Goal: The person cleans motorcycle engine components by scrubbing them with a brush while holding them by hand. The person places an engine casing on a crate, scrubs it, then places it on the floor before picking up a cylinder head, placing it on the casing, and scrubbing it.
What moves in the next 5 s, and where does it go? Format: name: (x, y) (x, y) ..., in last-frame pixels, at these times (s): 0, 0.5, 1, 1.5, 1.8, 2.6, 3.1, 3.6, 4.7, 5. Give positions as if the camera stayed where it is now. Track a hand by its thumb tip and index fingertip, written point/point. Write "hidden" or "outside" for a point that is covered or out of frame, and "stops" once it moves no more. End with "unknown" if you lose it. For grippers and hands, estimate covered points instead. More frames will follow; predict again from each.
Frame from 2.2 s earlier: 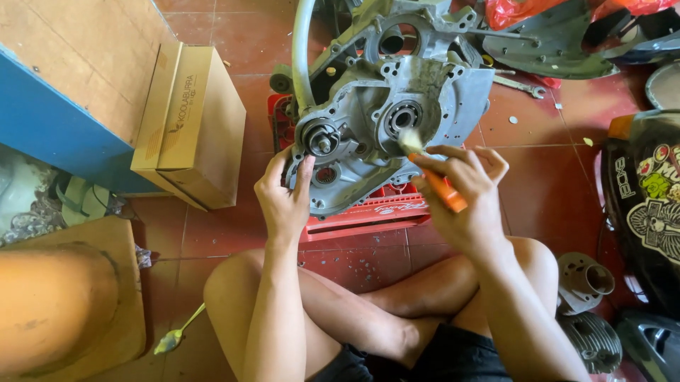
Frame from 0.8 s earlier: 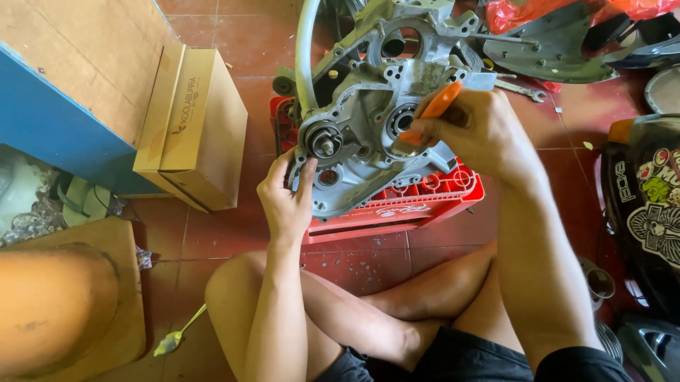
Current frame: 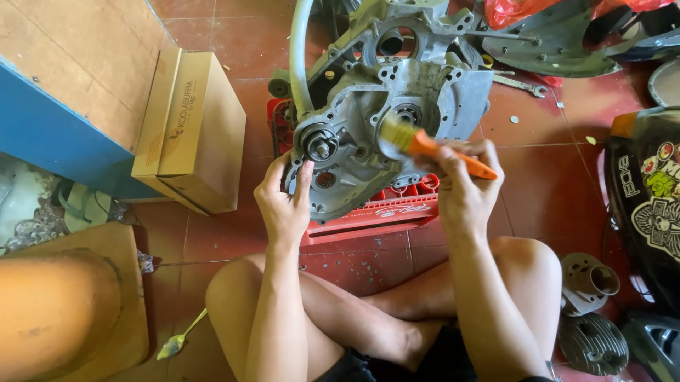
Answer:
orange-handled paintbrush: (433, 147) (453, 146) (426, 169) (429, 157) (432, 157) (528, 114) (426, 224) (411, 220) (450, 206) (445, 205)
right hand: (446, 147)/(460, 157) (449, 149)/(459, 147) (416, 174)/(419, 171) (413, 170)/(413, 168) (415, 173)/(416, 167) (528, 133)/(548, 117) (421, 224)/(424, 219) (416, 258)/(392, 235) (477, 222)/(467, 223) (471, 215)/(463, 216)

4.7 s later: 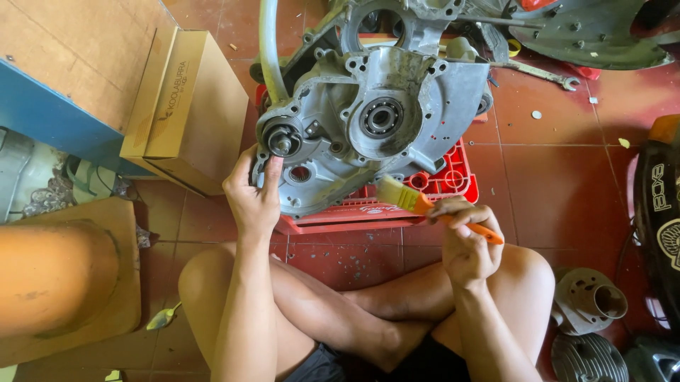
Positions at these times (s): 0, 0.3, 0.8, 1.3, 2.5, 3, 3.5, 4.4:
orange-handled paintbrush: (435, 210) (429, 209) (438, 205) (422, 204) (433, 219) (403, 217) (418, 217) (429, 219)
left hand: (278, 155)/(274, 146) (279, 155)/(275, 145) (280, 156)/(276, 145) (277, 153)/(274, 144) (278, 154)/(274, 144) (280, 157)/(267, 142) (294, 155)/(268, 140) (388, 205)/(395, 166)
right hand: (461, 230)/(451, 230) (456, 221)/(447, 222) (463, 210)/(457, 210) (451, 208)/(439, 211) (449, 226)/(442, 227) (401, 233)/(400, 219) (416, 227)/(416, 220) (426, 230)/(421, 227)

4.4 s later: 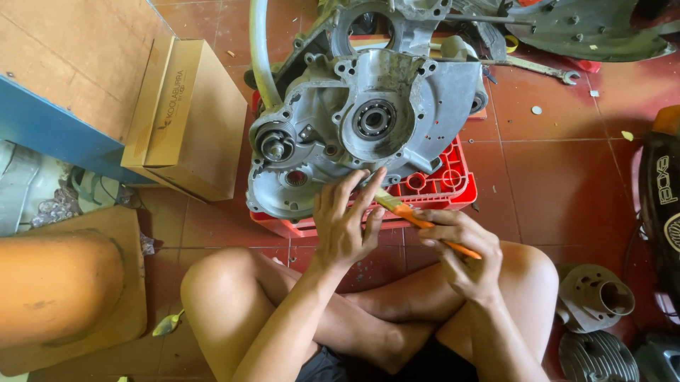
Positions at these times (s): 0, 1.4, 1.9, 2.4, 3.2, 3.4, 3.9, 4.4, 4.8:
orange-handled paintbrush: (422, 222) (427, 211) (426, 204) (415, 217) (404, 230) (403, 226) (413, 224) (408, 225) (446, 211)
left hand: (380, 209)/(386, 169) (369, 204)/(376, 166) (362, 201)/(374, 168) stops
right hand: (419, 233)/(413, 230) (430, 219)/(429, 212) (444, 201)/(438, 201) (413, 221)/(414, 217) (403, 240)/(402, 237) (399, 237)/(398, 233) (413, 233)/(413, 226) (404, 237)/(403, 233) (439, 224)/(439, 219)

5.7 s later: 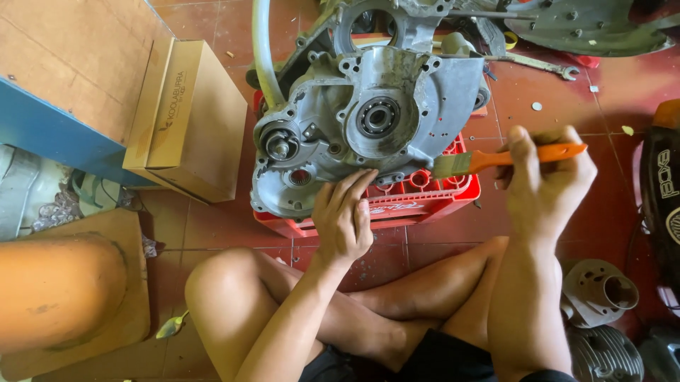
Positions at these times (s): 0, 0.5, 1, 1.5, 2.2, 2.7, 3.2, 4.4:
orange-handled paintbrush: (505, 159) (491, 140) (497, 151) (452, 188) (469, 153) (490, 122) (496, 144) (497, 169)
right hand: (518, 135)/(528, 152) (498, 113)/(506, 127) (488, 158)/(501, 151) (437, 194)/(443, 193) (456, 156)/(468, 154) (475, 137)/(488, 130) (489, 128)/(498, 120) (488, 177)/(491, 168)

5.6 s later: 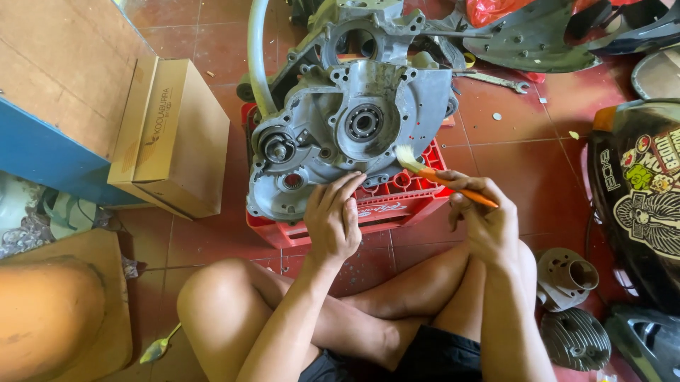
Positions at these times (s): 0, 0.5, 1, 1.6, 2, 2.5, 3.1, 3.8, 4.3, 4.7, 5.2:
orange-handled paintbrush: (443, 179) (453, 196) (455, 126) (484, 146) (483, 144) (471, 172) (442, 185) (404, 220) (385, 223) (392, 218) (394, 217)
right hand: (454, 192)/(450, 187) (465, 203)/(463, 200) (459, 149)/(446, 150) (494, 172)/(483, 168) (495, 156)/(490, 156) (481, 177)/(476, 174) (443, 198)/(439, 194) (405, 238)/(403, 232) (384, 238)/(378, 235) (392, 234)/(385, 234) (398, 232)/(383, 231)

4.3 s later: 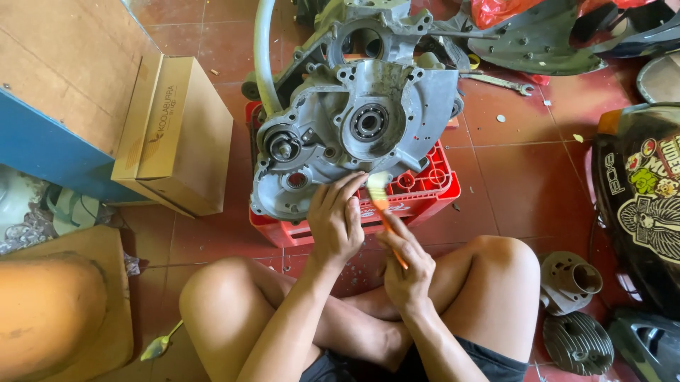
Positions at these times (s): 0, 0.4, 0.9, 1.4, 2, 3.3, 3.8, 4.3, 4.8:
orange-handled paintbrush: (388, 221) (395, 216) (397, 215) (398, 214) (400, 215) (398, 222) (408, 217) (412, 215) (423, 208)
right hand: (387, 236)/(380, 233) (395, 232)/(388, 232) (401, 230)/(386, 229) (398, 234)/(382, 231) (409, 236)/(390, 231) (406, 235)/(405, 229) (415, 231)/(412, 228) (419, 228)/(416, 223) (433, 220)/(432, 211)

